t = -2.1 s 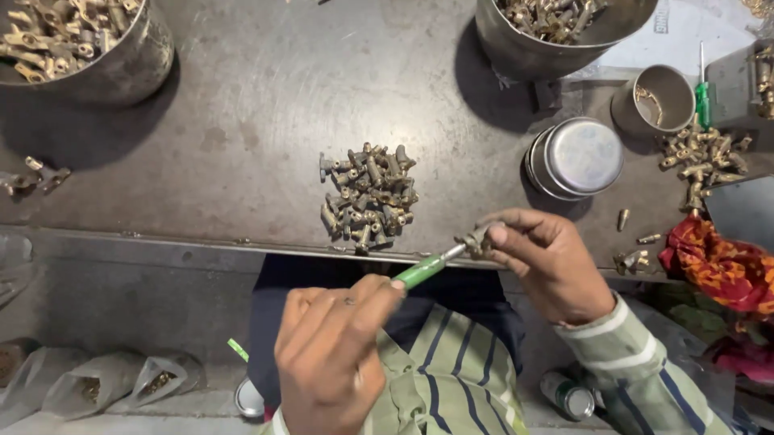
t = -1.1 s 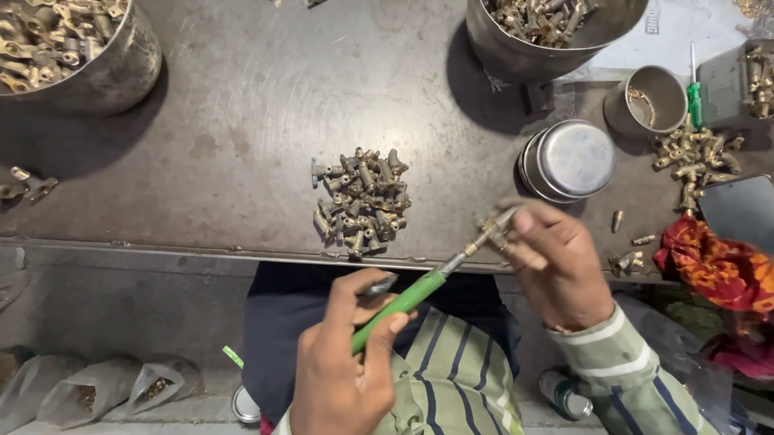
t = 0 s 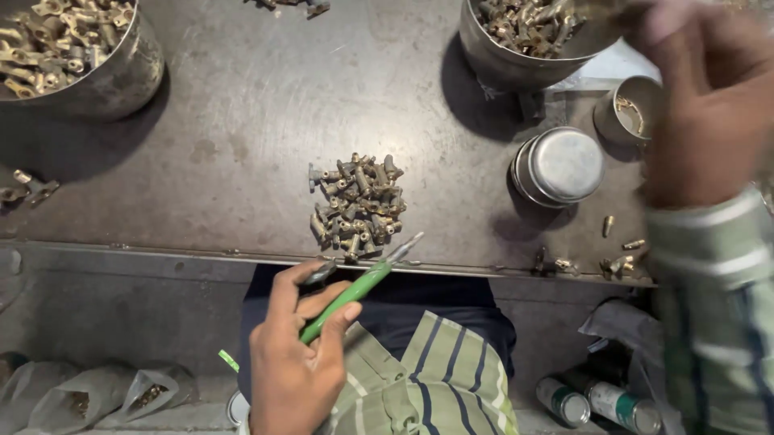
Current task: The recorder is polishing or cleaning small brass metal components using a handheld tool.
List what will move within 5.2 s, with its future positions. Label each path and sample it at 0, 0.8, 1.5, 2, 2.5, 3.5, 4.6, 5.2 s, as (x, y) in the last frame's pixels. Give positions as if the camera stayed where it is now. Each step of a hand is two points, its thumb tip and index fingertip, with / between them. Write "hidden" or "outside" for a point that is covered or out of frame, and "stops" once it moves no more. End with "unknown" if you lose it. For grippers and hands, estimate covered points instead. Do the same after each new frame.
green-handled tool: (362, 285) (399, 279) (350, 328) (401, 295) (501, 320) (499, 326) (407, 285) (411, 301)
small brass valve: hidden (474, 218) (388, 282) (508, 221) hidden hidden (463, 244) (470, 250)
left hand: (349, 304)/(321, 266) (385, 296)/(365, 262) (334, 349)/(319, 319) (381, 316)/(365, 272) (422, 332)/(398, 256) (418, 309)/(399, 241) (364, 311)/(370, 277) (379, 321)/(368, 280)
right hand: (649, 32)/(641, 22) (492, 207)/(480, 206) (454, 241)/(433, 230) (519, 208)/(499, 190) (496, 274)/(473, 264) (485, 274)/(451, 260) (488, 242)/(471, 230) (487, 250)/(470, 238)

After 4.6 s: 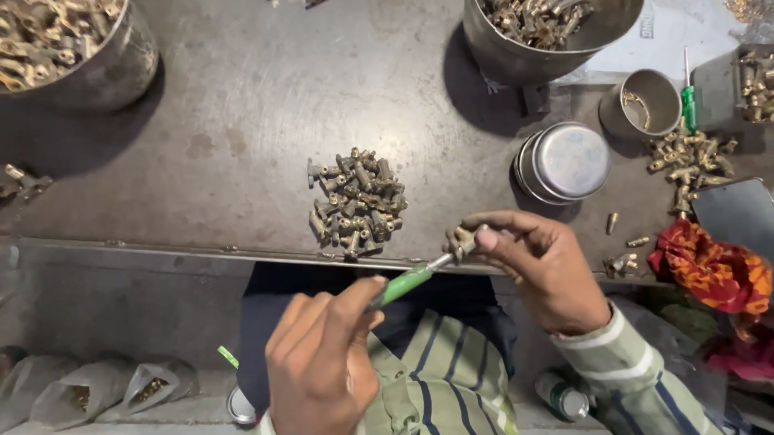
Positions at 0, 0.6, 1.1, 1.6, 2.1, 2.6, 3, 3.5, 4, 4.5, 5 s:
green-handled tool: (405, 284) (410, 299) (411, 308) (408, 289) (373, 289) (329, 299) (367, 292) (407, 298) (361, 312) (415, 295) (517, 341)
small brass valve: (464, 240) (471, 247) (482, 247) (476, 249) (568, 158) hidden hidden hidden hidden hidden hidden
small brass valve: hidden hidden hidden hidden hidden (397, 210) (474, 210) (451, 249) (400, 266) hidden hidden
left hand: (362, 310)/(367, 276) (378, 320)/(366, 277) (392, 324)/(387, 290) (361, 326)/(374, 286) (361, 304)/(333, 259) (319, 317)/(290, 281) (350, 308)/(331, 270) (382, 311)/(376, 272) (353, 329)/(334, 291) (413, 318)/(361, 251) (413, 326)/(401, 242)
right hand: (489, 239)/(472, 226) (489, 247)/(471, 235) (502, 235)/(488, 229) (522, 230)/(481, 220) (569, 166)/(566, 149) (412, 212)/(412, 195) (496, 197)/(481, 199) (459, 261)/(455, 253) (443, 241)/(430, 224) (444, 288)/(431, 281) (489, 296)/(461, 262)

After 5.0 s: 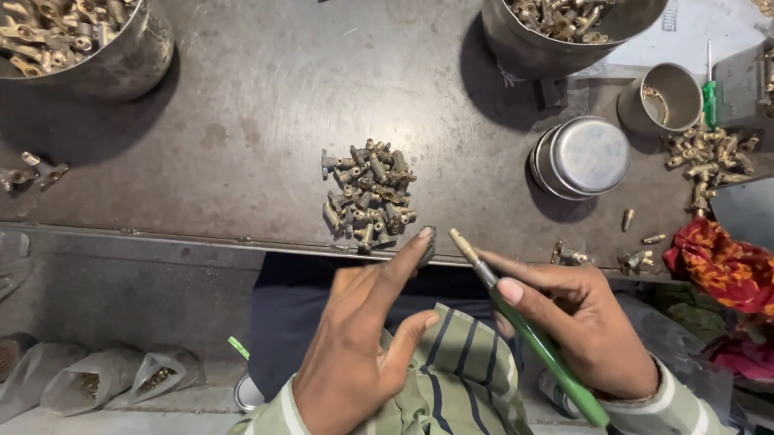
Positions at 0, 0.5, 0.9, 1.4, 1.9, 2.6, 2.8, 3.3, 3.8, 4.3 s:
green-handled tool: (535, 337) (548, 348) (506, 312) (413, 273) (419, 274) (429, 298) (429, 284) (421, 289) (412, 282) (424, 289)
small brass valve: hidden hidden hidden (511, 215) (482, 235) (488, 240) (488, 237) (514, 217) (479, 245) (483, 251)
left hand: (431, 319)/(422, 233) (386, 318)/(448, 247) (453, 331)/(426, 241) (383, 297)/(366, 265) (384, 300)/(376, 259) (400, 314)/(399, 287) (405, 303)/(404, 271) (408, 308)/(391, 268) (387, 317)/(402, 289) (381, 317)/(396, 285)
right hand: (507, 291)/(478, 256) (524, 288)/(482, 269) (496, 252)/(463, 233) (545, 199)/(516, 187) (514, 231)/(488, 213) (506, 237)/(493, 220) (504, 234)/(491, 219) (542, 208)/(523, 193) (507, 232)/(481, 240) (503, 251)/(485, 234)

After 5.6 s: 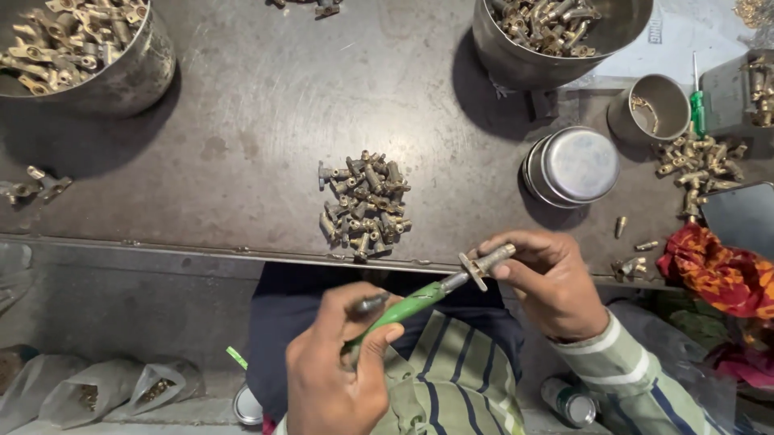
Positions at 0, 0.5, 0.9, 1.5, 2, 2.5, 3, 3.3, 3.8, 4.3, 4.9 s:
green-handled tool: (406, 307) (408, 297) (399, 298) (498, 191) (310, 273) (337, 268) (409, 271) (392, 295) (361, 339) (407, 306) (520, 349)
small brass valve: (485, 262) (480, 254) (467, 265) (658, 21) hidden hidden hidden hidden hidden hidden hidden
small brass valve: hidden hidden hidden hidden hidden (403, 193) (459, 231) (445, 251) (419, 294) (476, 236) (534, 309)
left hand: (392, 327)/(377, 293) (384, 315)/(379, 290) (370, 316)/(362, 289) (466, 229)/(465, 170) (297, 294)/(265, 268) (322, 291)/(297, 259) (381, 303)/(385, 263) (376, 320)/(367, 271) (353, 350)/(335, 324) (386, 320)/(371, 278) (418, 338)/(408, 262)
right hand: (498, 270)/(489, 250) (494, 265)/(478, 232) (483, 277)/(469, 255) (523, 238)/(505, 229) (433, 205)/(431, 193) (422, 196)/(426, 182) (471, 226)/(460, 220) (449, 251)/(441, 242) (439, 250)/(424, 227) (496, 217)/(476, 205) (488, 301)/(468, 266)

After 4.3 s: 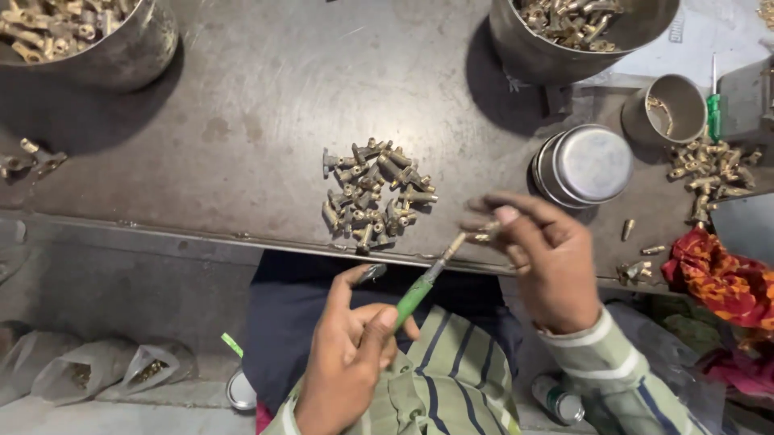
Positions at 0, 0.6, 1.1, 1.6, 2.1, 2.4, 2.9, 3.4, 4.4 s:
green-handled tool: (412, 298) (527, 347) (537, 358) (526, 345) (407, 280) (426, 286) (413, 286) (425, 291) (423, 287)
small brass valve: (486, 230) (543, 306) (551, 320) (525, 269) (505, 226) (509, 245) (487, 244) (487, 245) (478, 258)
left hand: (391, 312)/(376, 268) (424, 331)/(418, 254) (396, 282)/(448, 247) (425, 309)/(429, 233) (381, 297)/(372, 272) (398, 296)/(391, 256) (388, 310)/(381, 278) (412, 308)/(402, 271) (387, 310)/(393, 284)
right hand: (508, 212)/(488, 198) (496, 297)/(477, 260) (500, 308)/(476, 279) (503, 286)/(473, 260) (533, 213)/(509, 202) (526, 251)/(501, 218) (516, 236)/(491, 218) (511, 244)/(496, 229) (494, 254)/(478, 249)

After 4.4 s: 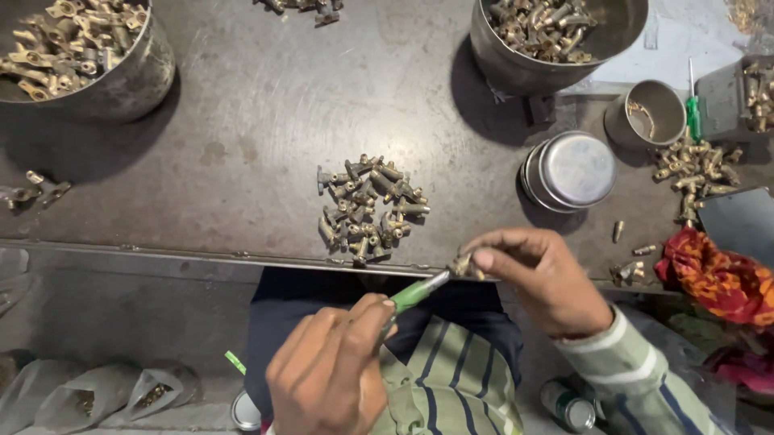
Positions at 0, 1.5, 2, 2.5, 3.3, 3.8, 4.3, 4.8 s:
green-handled tool: (408, 297) (334, 288) (414, 289) (386, 304) (402, 304) (516, 351) (524, 362) (473, 333)
small brass valve: hidden (415, 219) (477, 249) (431, 279) (487, 243) hidden hidden hidden
left hand: (374, 321)/(377, 296) (325, 309)/(295, 274) (403, 306)/(391, 263) (350, 343)/(366, 285) (383, 323)/(364, 272) (410, 340)/(398, 258) (378, 320)/(412, 257) (439, 345)/(390, 257)
right hand: (482, 260)/(466, 257) (435, 236)/(412, 209) (489, 263)/(477, 236) (434, 274)/(419, 282) (487, 234)/(463, 219) (485, 302)/(463, 273) (491, 308)/(462, 282) (468, 278)/(444, 260)

